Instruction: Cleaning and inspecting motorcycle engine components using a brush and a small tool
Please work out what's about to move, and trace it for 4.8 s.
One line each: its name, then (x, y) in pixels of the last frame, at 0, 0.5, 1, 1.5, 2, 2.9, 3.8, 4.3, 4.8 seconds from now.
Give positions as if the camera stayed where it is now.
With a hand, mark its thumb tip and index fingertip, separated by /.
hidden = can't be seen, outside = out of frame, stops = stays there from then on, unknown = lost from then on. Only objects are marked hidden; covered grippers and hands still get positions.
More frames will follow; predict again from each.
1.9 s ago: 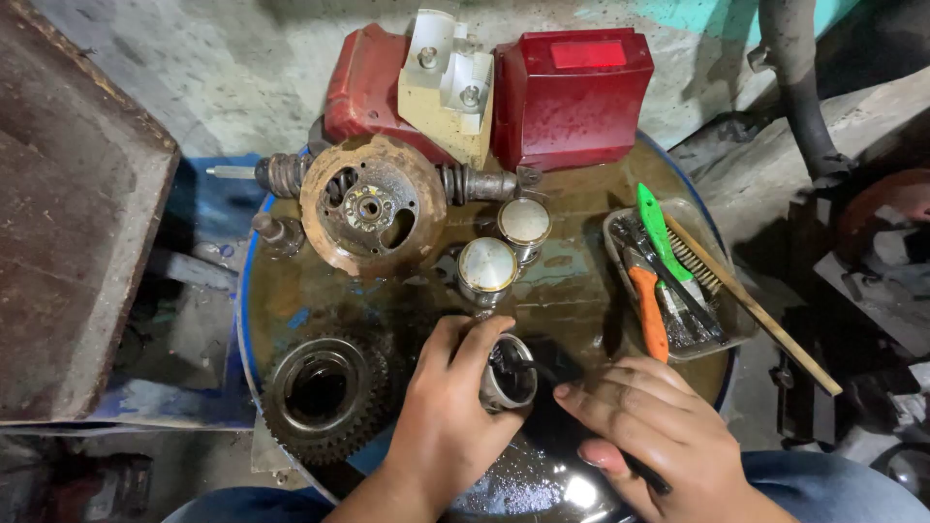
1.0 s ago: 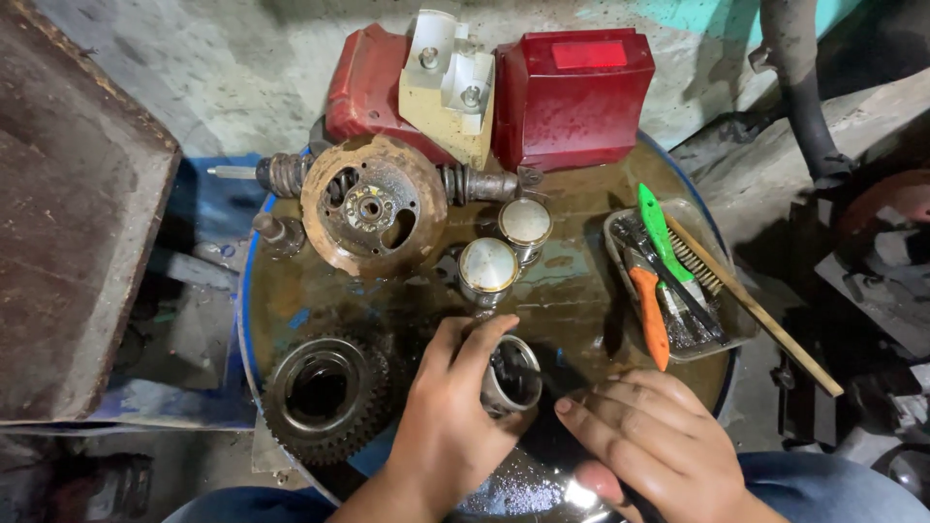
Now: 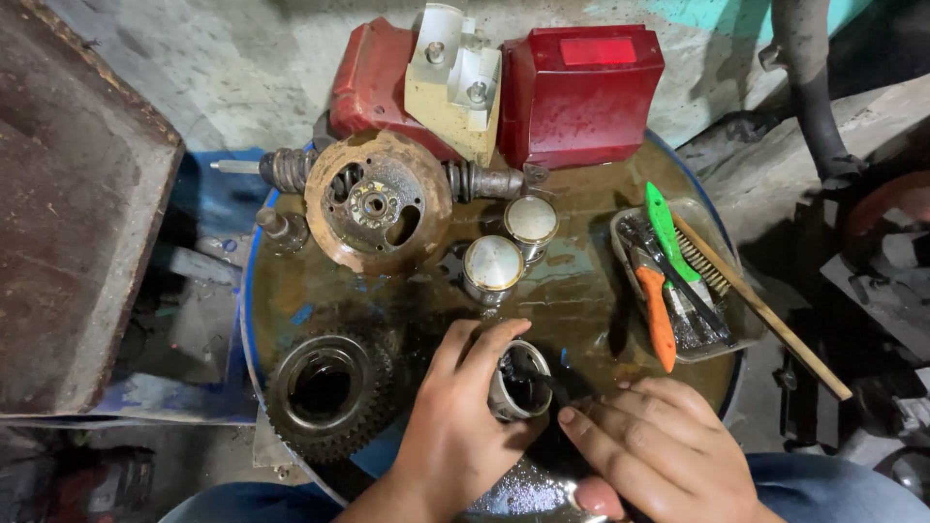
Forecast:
right hand: (582, 496)/(568, 422) (586, 502)/(563, 427) (595, 499)/(576, 422) (591, 487)/(577, 414) (600, 486)/(580, 414) (583, 488)/(572, 418) (587, 481)/(574, 417) (585, 484)/(575, 419) (601, 495)/(580, 425)

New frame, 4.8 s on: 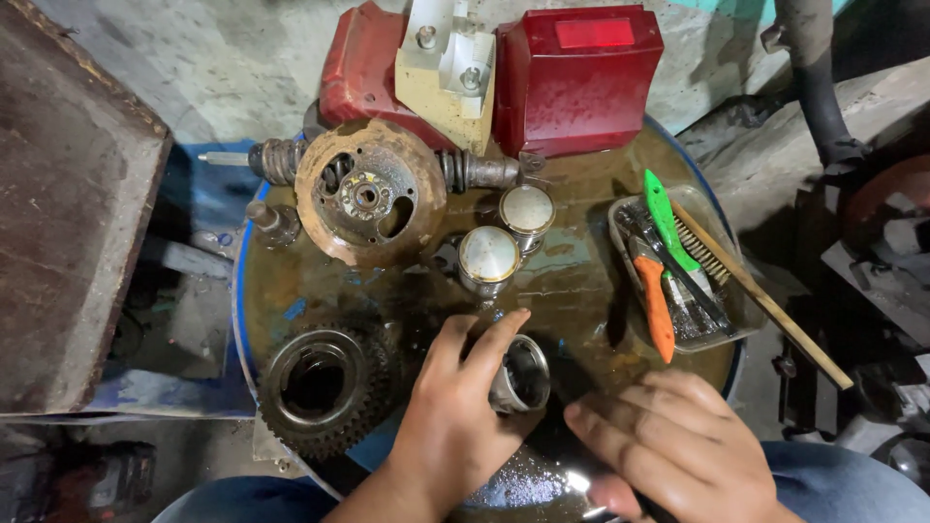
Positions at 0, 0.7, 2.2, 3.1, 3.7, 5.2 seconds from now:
hollow silver piston: (514, 375) (487, 353) (501, 364) (506, 355) (518, 385) (526, 392)
black-handled wire brush: (586, 434) (685, 335) (650, 367) (687, 368) (588, 381) (617, 413)
left hand: (541, 400)/(522, 313) (505, 370)/(499, 301) (479, 390)/(525, 321) (485, 383)/(521, 305) (526, 401)/(537, 329) (510, 407)/(538, 344)
right hand: (598, 492)/(576, 420) (725, 330)/(682, 321) (727, 361)/(702, 350) (753, 354)/(704, 361) (637, 375)/(603, 384) (666, 412)/(631, 416)

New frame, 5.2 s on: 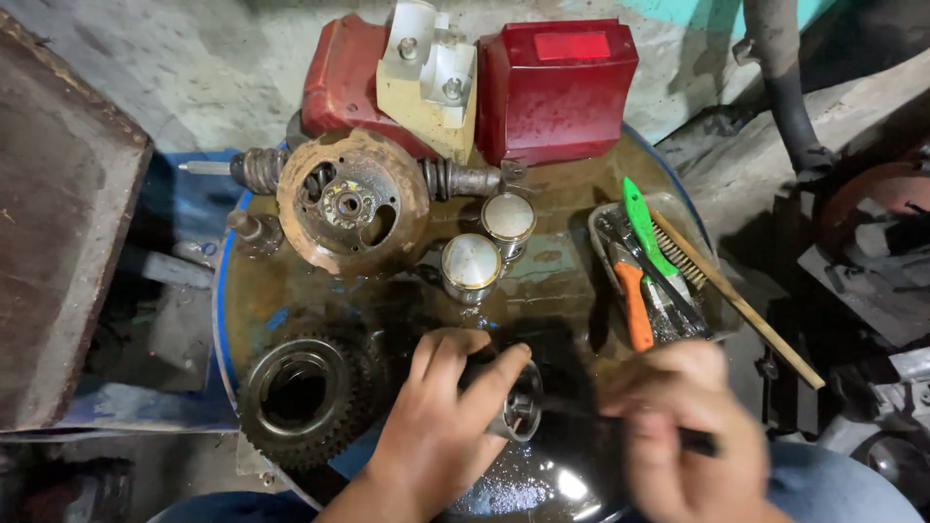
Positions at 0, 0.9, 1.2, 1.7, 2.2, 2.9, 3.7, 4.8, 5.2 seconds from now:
hollow silver piston: (509, 398) (500, 388) (508, 401) (518, 415) (525, 452) (496, 386) (483, 369) (515, 413) (510, 407)
black-handled wire brush: (596, 417) (723, 338) (702, 322) (679, 305) (692, 311) (709, 313) (720, 308) (594, 425) (602, 397)
left hand: (493, 414)/(520, 350) (507, 406)/(504, 337) (516, 424)/(511, 348) (525, 443)/(525, 356) (506, 421)/(546, 397) (480, 428)/(493, 344) (470, 383)/(501, 327) (514, 437)/(530, 368) (501, 429)/(527, 361)
right hand: (642, 414)/(609, 419) (838, 315)/(799, 335) (784, 288)/(756, 301) (771, 261)/(722, 295) (814, 269)/(746, 302) (809, 293)/(777, 308) (806, 298)/(746, 304) (619, 414)/(581, 426) (645, 373)/(609, 397)

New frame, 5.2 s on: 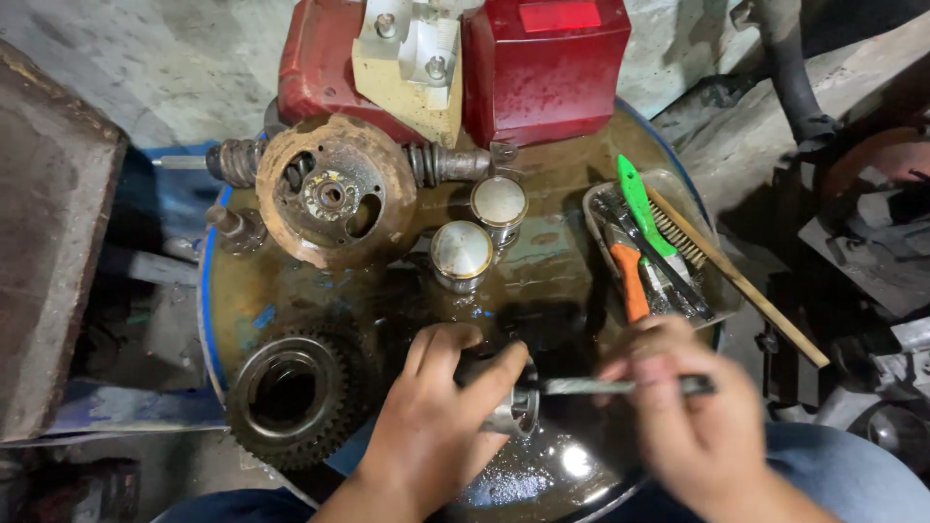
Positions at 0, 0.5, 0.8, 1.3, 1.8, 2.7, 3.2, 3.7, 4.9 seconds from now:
hollow silver piston: (506, 398) (512, 401) (516, 403) (514, 394) (523, 403) (526, 401) (523, 397) (528, 404) (517, 413)
black-handled wire brush: (599, 386) (583, 384) (611, 380) (598, 398) (607, 374) (648, 403) (594, 406) (666, 434) (592, 440)
left hand: (497, 420)/(521, 350) (511, 416)/(531, 353) (506, 421)/(532, 356) (517, 427)/(520, 346) (516, 431)/(533, 351) (529, 419)/(532, 349) (528, 412)/(533, 352) (542, 416)/(535, 351) (530, 441)/(534, 369)
right hand: (642, 361)/(606, 386) (637, 344)/(608, 290) (675, 334)/(650, 277) (636, 368)/(583, 316) (673, 326)/(617, 285) (710, 380)/(677, 298) (618, 404)/(564, 345) (720, 433)/(664, 374) (617, 450)/(579, 420)

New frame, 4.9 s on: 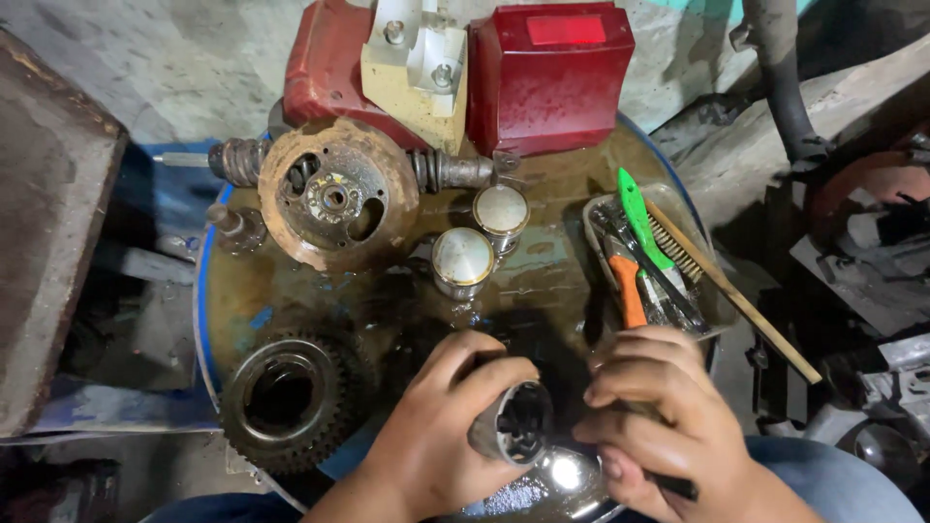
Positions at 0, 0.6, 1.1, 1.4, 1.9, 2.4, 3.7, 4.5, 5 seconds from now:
hollow silver piston: (513, 423) (513, 410) (518, 427) (517, 420) (519, 414) (525, 418) (515, 408) stops
black-handled wire brush: (589, 450) (646, 446) (579, 426) (588, 421) (595, 415) (637, 413) (624, 420) (573, 412) (616, 414)
left hand: (526, 450)/(532, 379) (521, 425)/(525, 365) (526, 435)/(540, 385) (521, 428)/(530, 375) (534, 429)/(526, 367) (539, 424)/(533, 370) (534, 411)/(520, 362) (529, 422)/(525, 357) (522, 415)/(522, 363)
right hand: (614, 462)/(575, 431) (686, 450)/(650, 422) (606, 409)/(565, 377) (616, 395)/(585, 333) (634, 390)/(591, 340) (699, 383)/(651, 334) (673, 406)/(619, 352) (589, 402)/(542, 365) (666, 384)/(659, 299)

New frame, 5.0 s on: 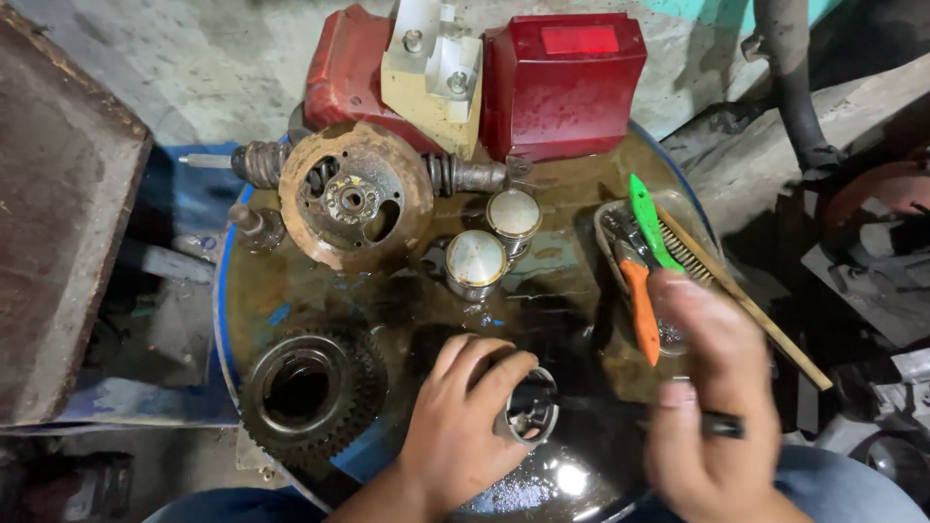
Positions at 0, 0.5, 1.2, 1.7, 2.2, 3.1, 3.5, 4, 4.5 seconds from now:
black-handled wire brush: (628, 411) (581, 403) (584, 405) (658, 402) (641, 414) (579, 402) (584, 409) (634, 393) (579, 405)
right hand: (679, 383)/(672, 300) (606, 380)/(576, 312) (618, 378)/(610, 293) (725, 366)/(696, 291) (697, 404)/(646, 350) (589, 386)/(607, 397) (598, 389)/(572, 331) (675, 353)/(659, 293) (594, 377)/(548, 338)

